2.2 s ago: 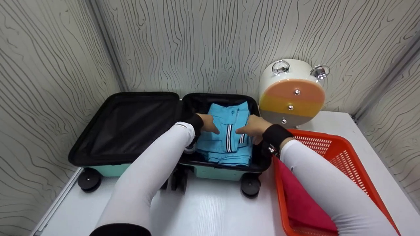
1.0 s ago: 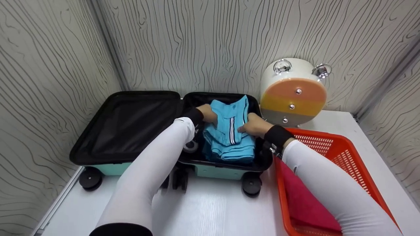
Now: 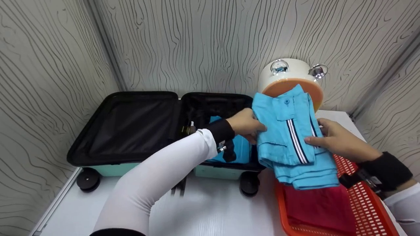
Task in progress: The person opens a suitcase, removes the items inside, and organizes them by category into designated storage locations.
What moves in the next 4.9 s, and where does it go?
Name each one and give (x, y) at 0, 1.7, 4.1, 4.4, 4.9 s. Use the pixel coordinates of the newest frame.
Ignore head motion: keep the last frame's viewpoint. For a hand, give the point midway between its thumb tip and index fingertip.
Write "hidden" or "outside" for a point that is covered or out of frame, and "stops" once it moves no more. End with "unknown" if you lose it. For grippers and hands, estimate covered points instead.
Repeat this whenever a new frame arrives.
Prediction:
light blue shorts with striped trim: (293, 138) (319, 188) (305, 188) stops
folded turquoise cloth: (234, 144) (234, 144) (227, 139) stops
left hand: (269, 135) (294, 181) (222, 148) stops
right hand: (309, 138) (338, 194) (242, 143) (242, 146) (242, 137)

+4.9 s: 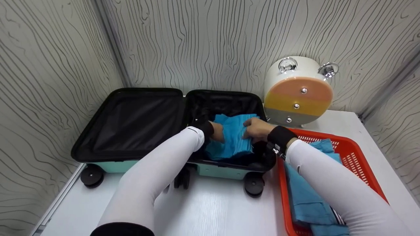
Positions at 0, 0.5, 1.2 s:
folded turquoise cloth: (232, 137) (236, 130) (265, 113)
right hand: (248, 137) (252, 119) (280, 100)

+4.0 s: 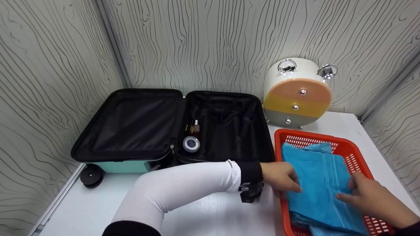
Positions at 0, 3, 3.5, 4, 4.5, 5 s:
folded turquoise cloth: (322, 187) (359, 130) stops
red plastic basket: (331, 185) (376, 144) (371, 134) (370, 129) (360, 129) (360, 129)
left hand: (304, 197) (247, 169) (237, 174) stops
right hand: (343, 200) (368, 188) (363, 170) (362, 162) (348, 133) (333, 87)

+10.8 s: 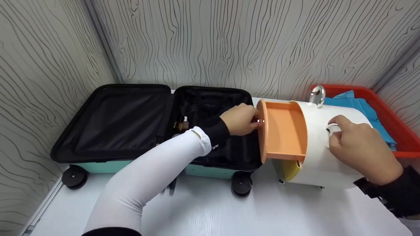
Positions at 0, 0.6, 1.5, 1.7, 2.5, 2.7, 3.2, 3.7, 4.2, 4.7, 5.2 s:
round silver compact: (179, 141) (179, 141) hidden hidden (236, 107) (264, 100) (296, 123) (290, 139) (295, 137) stops
left hand: (264, 130) (234, 119) (188, 148) (191, 146) (235, 117) (263, 110) (291, 125) (290, 138) (295, 128) (255, 130) (264, 131)

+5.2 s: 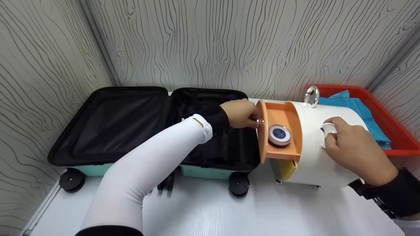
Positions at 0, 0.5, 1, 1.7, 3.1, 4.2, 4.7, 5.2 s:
black and gold lipstick: (172, 127) (172, 127) (172, 127) (172, 127) hidden hidden hidden (259, 110)
left hand: (260, 132) (281, 131) (289, 134) (276, 146) (247, 129) unknown
right hand: (332, 137) (333, 137) (332, 137) (334, 137) (341, 136) stops

